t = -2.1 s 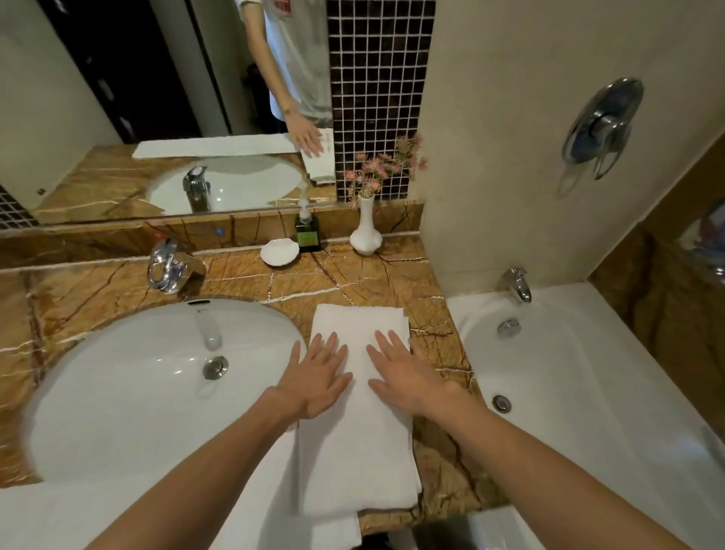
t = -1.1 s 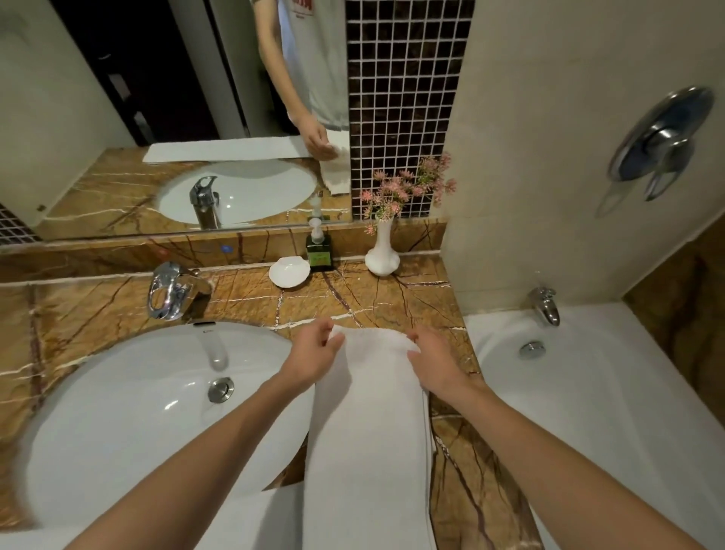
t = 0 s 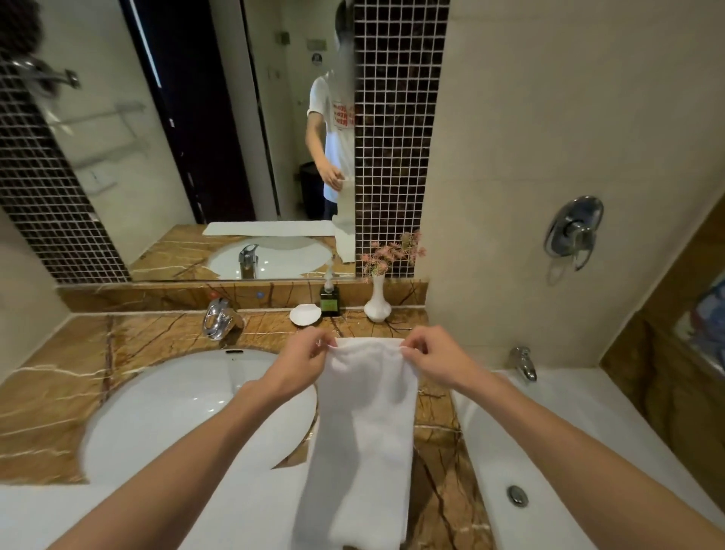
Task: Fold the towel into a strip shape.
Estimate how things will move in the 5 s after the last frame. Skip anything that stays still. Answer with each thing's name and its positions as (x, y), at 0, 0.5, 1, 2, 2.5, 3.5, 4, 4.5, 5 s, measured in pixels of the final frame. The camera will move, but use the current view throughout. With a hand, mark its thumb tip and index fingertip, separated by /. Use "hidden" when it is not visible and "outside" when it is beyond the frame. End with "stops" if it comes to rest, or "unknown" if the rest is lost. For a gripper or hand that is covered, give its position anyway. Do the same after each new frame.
white towel: (362, 448) (364, 452) (372, 441) (354, 429) (343, 424) (185, 463) outside (46, 544) (70, 541)
left hand: (326, 345)/(335, 347) (354, 372)/(355, 353) (349, 342)/(346, 344) (327, 330)/(326, 326) (307, 338)/(309, 343) outside outside outside outside
right hand: (399, 345)/(397, 353) (396, 352)/(392, 358) (414, 339)/(411, 344) (404, 325)/(400, 330) (378, 311)/(370, 308) (67, 331)/(51, 333) outside outside outside

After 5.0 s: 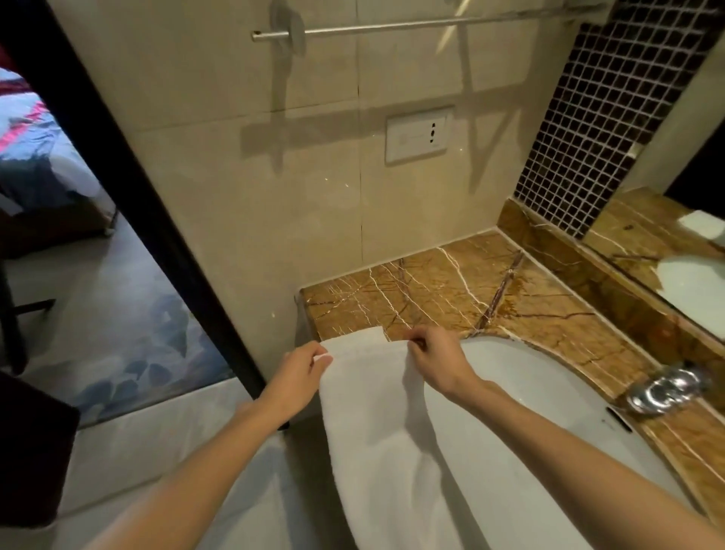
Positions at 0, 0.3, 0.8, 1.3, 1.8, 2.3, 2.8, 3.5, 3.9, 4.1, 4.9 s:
white towel: (397, 471) (388, 448) (377, 425) (381, 418) (380, 419) (378, 422) (399, 456) (410, 476) (429, 516) (437, 527) (467, 549)
left hand: (331, 353)/(334, 358) (319, 347)/(323, 357) (309, 342)/(315, 350) (311, 342)/(313, 347) (313, 338)/(315, 347) (338, 346)/(329, 324) (363, 385)/(353, 357) (409, 533)/(397, 487) outside/(414, 526) outside/(427, 532) outside
right hand: (416, 341)/(402, 341) (396, 326)/(386, 330) (370, 326)/(370, 328) (371, 321)/(367, 321) (381, 333)/(371, 326) (361, 353)/(363, 356) (386, 377)/(388, 380) (469, 525)/(469, 496) outside outside outside

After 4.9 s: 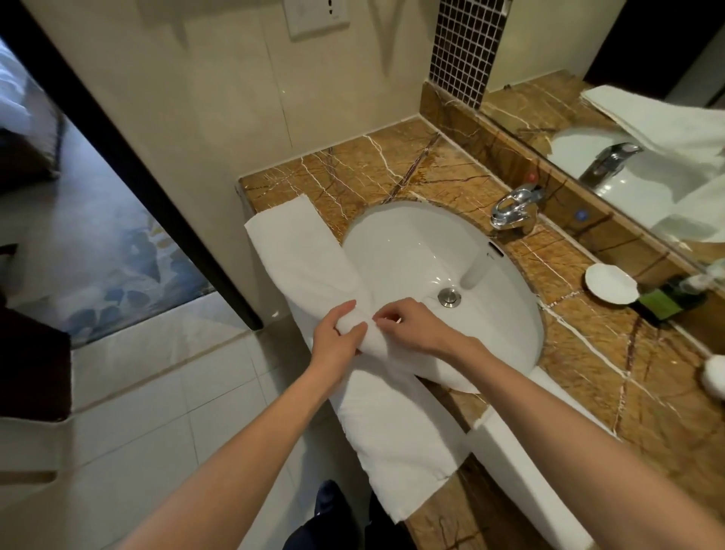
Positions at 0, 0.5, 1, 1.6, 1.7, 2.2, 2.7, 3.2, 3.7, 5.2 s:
white towel: (346, 301) (338, 298) (336, 303) (351, 310) (354, 308) (364, 307) (369, 309) (365, 311) (359, 319) (357, 342)
left hand: (365, 323)/(358, 300) (362, 336)/(358, 310) (366, 336)/(343, 308) (372, 341)/(338, 309) (368, 342)/(343, 313) (387, 342)/(357, 305) (374, 339)/(355, 307) (362, 357)/(351, 328) (348, 380)/(336, 354) (381, 491)/(373, 435)
right hand: (380, 321)/(376, 330) (390, 316)/(396, 334) (391, 338)/(388, 345) (405, 312)/(408, 325) (413, 311)/(414, 321) (424, 301)/(414, 306) (423, 308)/(422, 319) (422, 343)/(427, 337) (420, 352)/(422, 360) (462, 442)/(463, 434)

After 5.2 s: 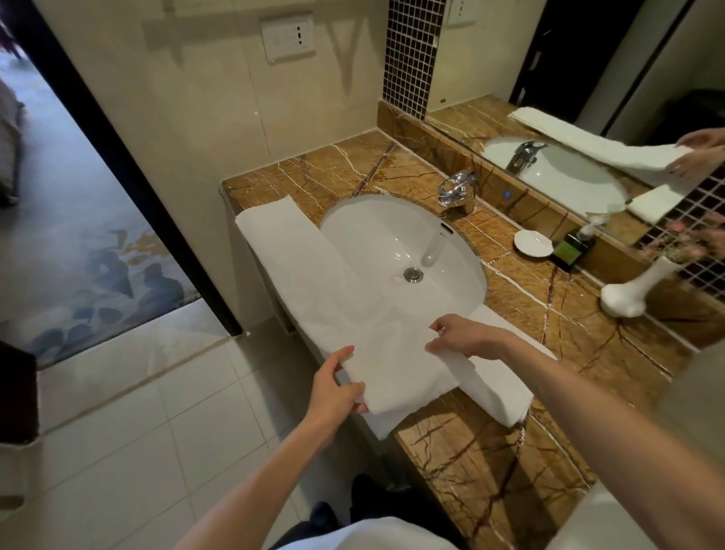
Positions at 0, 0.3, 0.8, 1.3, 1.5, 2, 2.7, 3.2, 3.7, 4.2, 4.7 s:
white towel: (338, 308) (340, 310) (342, 319) (344, 321) (346, 324) (333, 311) stops
left hand: (366, 386)/(357, 349) (368, 389)/(357, 359) (353, 382)/(340, 359) (325, 350)/(316, 326) (330, 340)/(314, 315) (356, 329)/(351, 304) (329, 294)/(319, 272) (301, 253)/(294, 234) (296, 245)/(292, 226) (391, 246)/(396, 247) (480, 330)/(477, 322)
right hand: (425, 347)/(427, 345) (424, 348)/(429, 344) (432, 347)/(430, 347) (431, 359)/(435, 356) (408, 333)/(417, 323) (359, 341)/(359, 316) (340, 346)/(349, 325) (305, 284)/(309, 258) (294, 277)/(303, 257) (397, 267)/(408, 267) (510, 362)/(552, 358)

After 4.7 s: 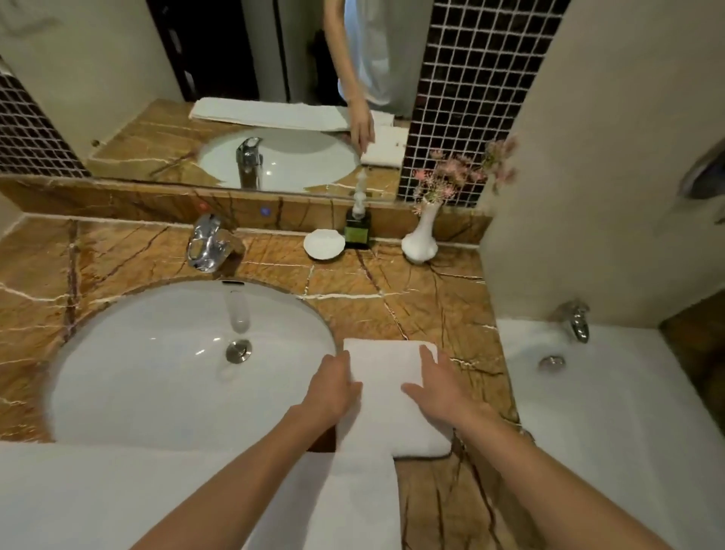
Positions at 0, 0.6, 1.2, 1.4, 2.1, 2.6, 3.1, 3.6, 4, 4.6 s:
white towel: (391, 399) (407, 359) (412, 373) (412, 385) (403, 456) (401, 453) (399, 451) (397, 433) (401, 426) (405, 426)
left hand: (358, 379)/(349, 374) (385, 327)/(388, 321) (391, 320)/(393, 334) (383, 351)/(393, 364) (350, 467)/(358, 468) (355, 446)/(358, 413) (373, 375)/(369, 344) (390, 330)/(375, 303) (399, 315)/(392, 319) (401, 328)/(398, 330)
right hand: (402, 382)/(423, 344) (442, 331)/(444, 319) (463, 357)/(471, 344) (473, 382)/(477, 374) (460, 534)/(461, 544) (443, 487)/(443, 478) (440, 398)/(440, 377) (442, 353)/(437, 348) (444, 335)/(445, 336) (443, 332)/(438, 328)

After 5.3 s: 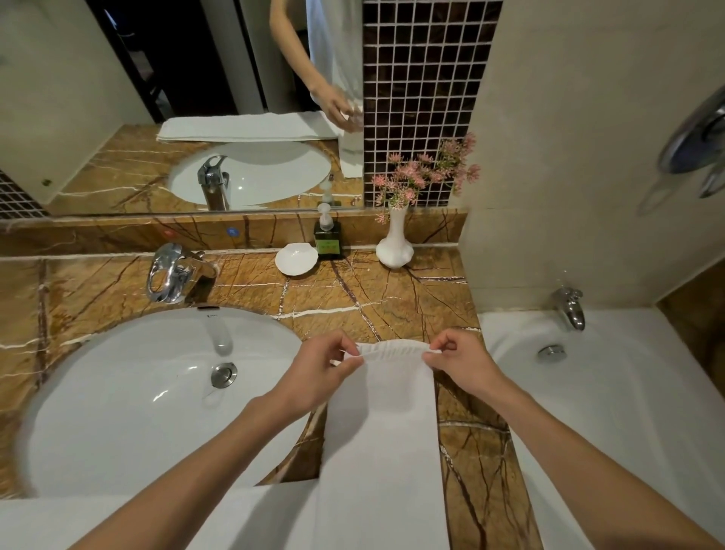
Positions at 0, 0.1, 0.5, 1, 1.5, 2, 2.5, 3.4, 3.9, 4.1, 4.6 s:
white towel: (382, 451) (382, 451) (384, 452) (387, 488) outside outside hidden outside outside outside outside
left hand: (363, 355)/(357, 358) (360, 355)/(354, 358) (347, 348)/(344, 353) (340, 372)/(336, 376) (274, 422)/(284, 395) unknown
right hand: (424, 357)/(429, 355) (425, 358)/(430, 354) (423, 350)/(425, 346) (424, 364)/(423, 350) (460, 400)/(477, 420) outside unknown

